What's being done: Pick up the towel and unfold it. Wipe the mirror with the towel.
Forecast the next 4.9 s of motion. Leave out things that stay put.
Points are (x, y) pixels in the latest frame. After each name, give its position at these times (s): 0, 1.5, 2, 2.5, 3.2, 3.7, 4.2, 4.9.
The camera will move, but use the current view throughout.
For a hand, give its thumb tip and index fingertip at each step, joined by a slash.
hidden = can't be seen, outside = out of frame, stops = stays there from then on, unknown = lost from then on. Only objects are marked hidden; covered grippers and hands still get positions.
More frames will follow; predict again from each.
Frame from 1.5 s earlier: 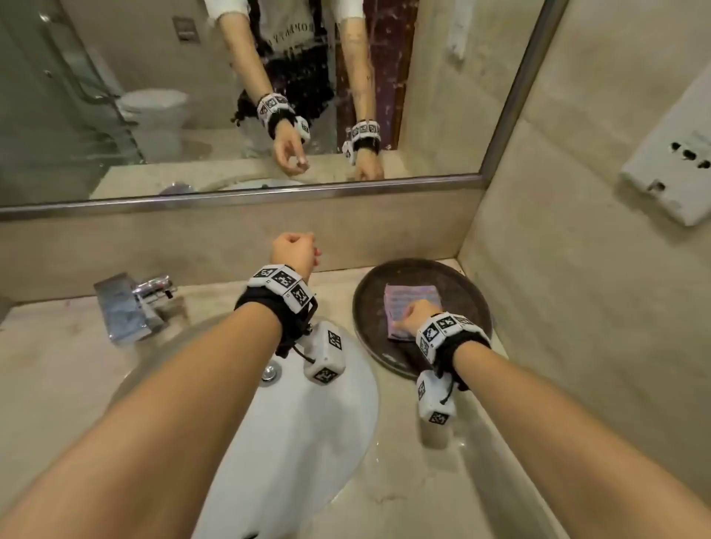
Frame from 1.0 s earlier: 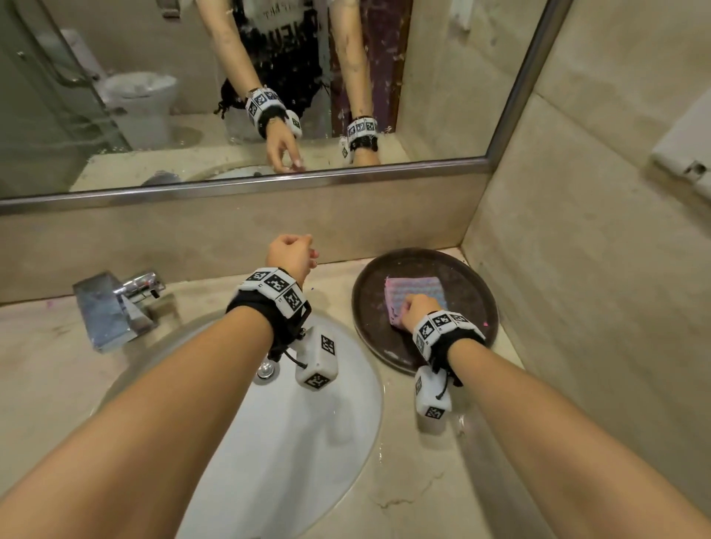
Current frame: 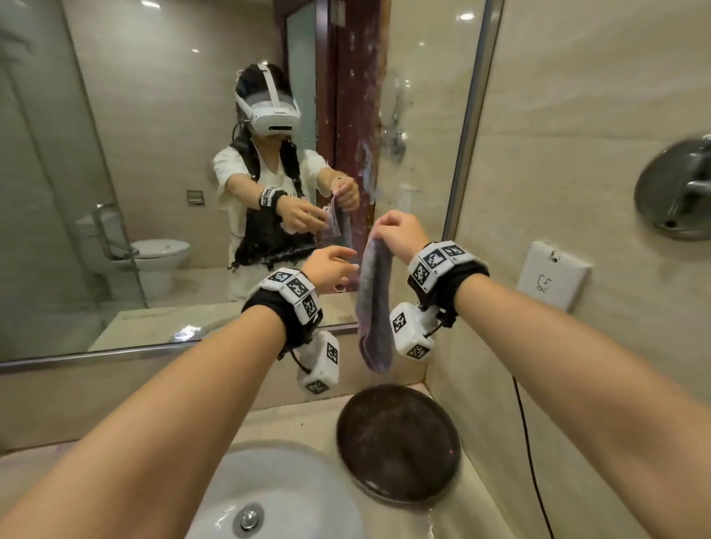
purple-pink towel: (374, 300) (348, 246) (350, 244) (355, 194) (366, 102) (349, 62) (331, 55) (413, 88)
left hand: (358, 265)/(357, 254) (311, 146)/(305, 145) (320, 174)/(326, 171) (332, 148)/(336, 146) (332, 45)/(334, 46) outside (261, 29)/outside (282, 48)/outside
right hand: (376, 235)/(373, 233) (353, 190)/(368, 191) (354, 153)/(352, 150) (384, 105)/(380, 95) (366, 67)/outside (333, 16)/outside (305, 26)/outside (419, 40)/outside

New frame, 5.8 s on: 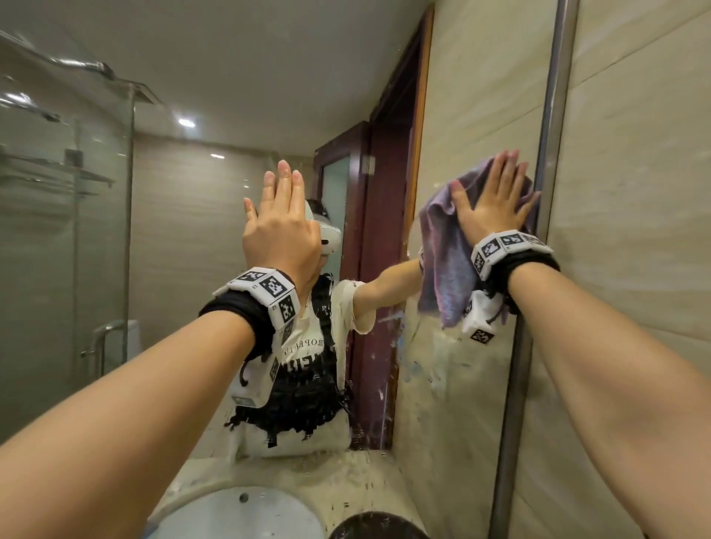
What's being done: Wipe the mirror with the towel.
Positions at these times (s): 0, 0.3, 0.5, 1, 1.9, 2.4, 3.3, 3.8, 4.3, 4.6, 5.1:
purple-pink towel: (455, 237) (416, 249) (375, 225) (447, 284) (383, 359) (449, 379) (397, 430) (430, 430) (456, 397) (420, 456) (442, 447)
left hand: (306, 215)/(294, 169) (305, 233)/(297, 185) (299, 245)/(296, 198) (315, 267)/(297, 236) (313, 327)/(309, 284) (311, 331)/(309, 288) (295, 401)/(315, 363) (298, 400)/(314, 362) (301, 401)/(316, 363) stops
right hand: (449, 184)/(501, 156) (397, 209)/(442, 170) (346, 186)/(380, 141) (437, 246)/(482, 212) (341, 351)/(351, 302) (435, 344)/(477, 311) (362, 415)/(366, 363) (411, 400)/(444, 360) (452, 359)/(494, 334) (395, 431)/(436, 392) (437, 412)/(480, 389)

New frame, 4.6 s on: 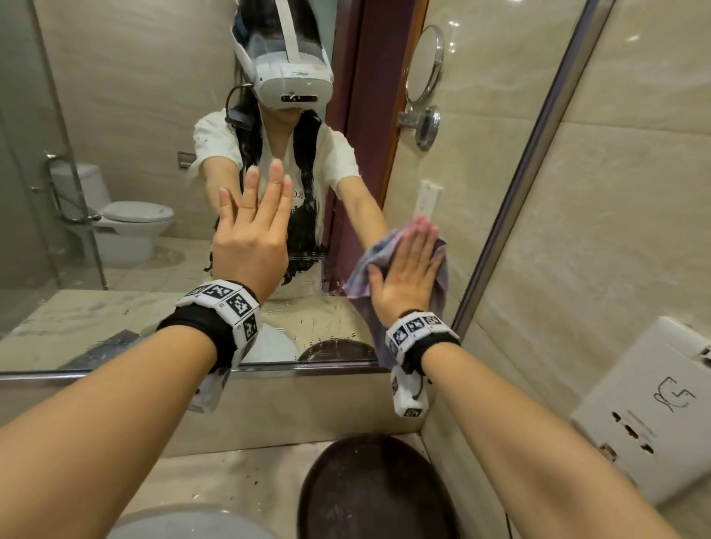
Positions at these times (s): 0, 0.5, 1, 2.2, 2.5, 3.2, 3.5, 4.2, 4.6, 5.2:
purple-pink towel: (391, 283) (413, 279) (417, 285) (338, 282) (301, 333) (397, 353) (336, 358) (367, 351) (399, 352) (314, 357)
left hand: (268, 217)/(284, 175) (270, 216)/(287, 176) (270, 215)/(286, 177) (263, 335)/(267, 286) (234, 342)/(229, 289) (316, 360)/(318, 313) (291, 363)/(289, 313) (289, 387)/(298, 334) (279, 389)/(285, 335) (148, 397)/(144, 333)
right hand: (368, 260)/(417, 225) (415, 246)/(462, 229) (403, 260)/(448, 216) (326, 245)/(374, 214) (268, 331)/(257, 291) (393, 340)/(436, 335) (341, 340)/(385, 349) (375, 335)/(407, 348) (395, 339)/(432, 349) (292, 353)/(288, 310)

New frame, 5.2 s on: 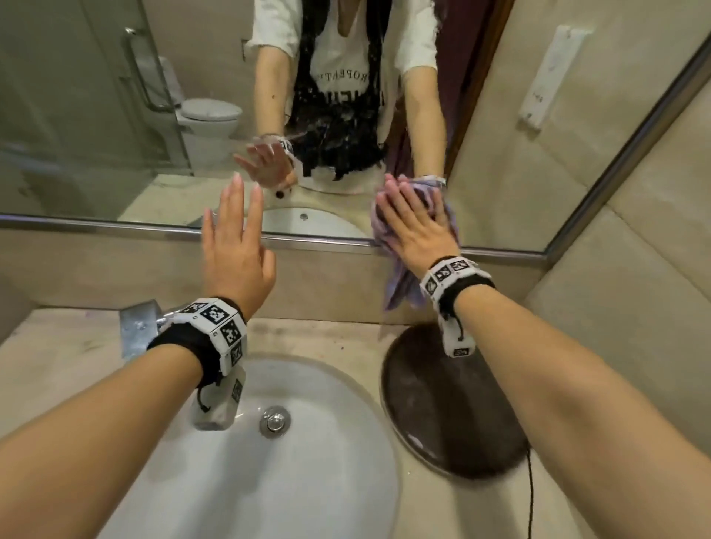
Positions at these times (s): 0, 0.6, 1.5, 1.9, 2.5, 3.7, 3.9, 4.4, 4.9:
purple-pink towel: (409, 236) (340, 223) (317, 143) (231, 188) (158, 100) outside outside outside outside
left hand: (259, 252)/(253, 187) (241, 226)/(233, 163) (182, 182)/(152, 131) (111, 206)/(72, 157) (51, 170)/(0, 119) outside unknown
right hand: (385, 231)/(386, 183) (307, 228)/(297, 185) (284, 110)/(290, 44) (191, 196)/(167, 154) (88, 68)/outside outside outside outside unknown

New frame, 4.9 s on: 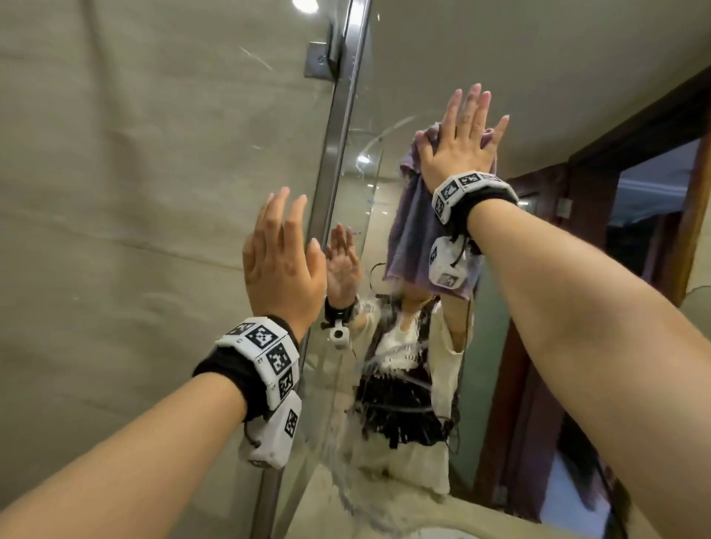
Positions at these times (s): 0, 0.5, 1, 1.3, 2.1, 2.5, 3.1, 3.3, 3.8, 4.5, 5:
purple-pink towel: (428, 217) (390, 232) (379, 220) (363, 257) (384, 265) (376, 201) (364, 236) (364, 237) (379, 202) (383, 185) (430, 231)
left hand: (309, 243)/(297, 199) (305, 241)/(292, 196) (307, 246)/(294, 203) (306, 248)/(295, 206) (305, 252)/(294, 206) (306, 253)/(292, 201) (308, 253)/(297, 206) (334, 228)/(323, 190) (401, 201)/(386, 160) (418, 177)/(385, 129) (469, 250)/(483, 204)
right hand: (422, 136)/(459, 96) (353, 174)/(360, 127) (343, 160)/(365, 109) (343, 195)/(347, 149) (377, 235)/(377, 204) (368, 173)/(395, 128) (343, 204)/(343, 172) (373, 180)/(355, 163) (471, 194)/(479, 159) (505, 209)/(497, 188) (505, 207)/(497, 185)

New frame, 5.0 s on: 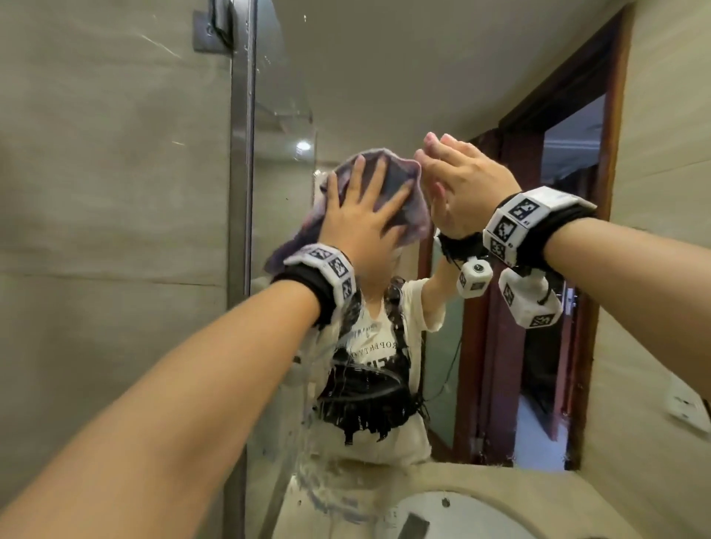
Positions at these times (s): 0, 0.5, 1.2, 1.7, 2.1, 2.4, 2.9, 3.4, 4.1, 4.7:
purple-pink towel: (361, 211) (340, 261) (380, 307) (340, 323) (396, 355) (294, 387) (413, 380) (402, 374) (304, 405) (322, 431)
left hand: (403, 226)/(410, 176) (369, 249)/(348, 204) (413, 329)/(411, 276) (398, 317)/(343, 272) (431, 389)/(434, 332) (336, 385)/(287, 335) (441, 410)/(448, 355) (452, 365)/(427, 326) (352, 385)/(312, 353) (362, 417)/(342, 380)
right hand: (430, 176)/(422, 154) (432, 183)/(420, 154) (468, 226)/(473, 187) (462, 297)/(452, 262) (466, 301)/(454, 264) (464, 299)/(454, 263) (464, 300)/(456, 262) (464, 302)/(455, 262) (459, 302)/(453, 262) (433, 397)/(416, 362)

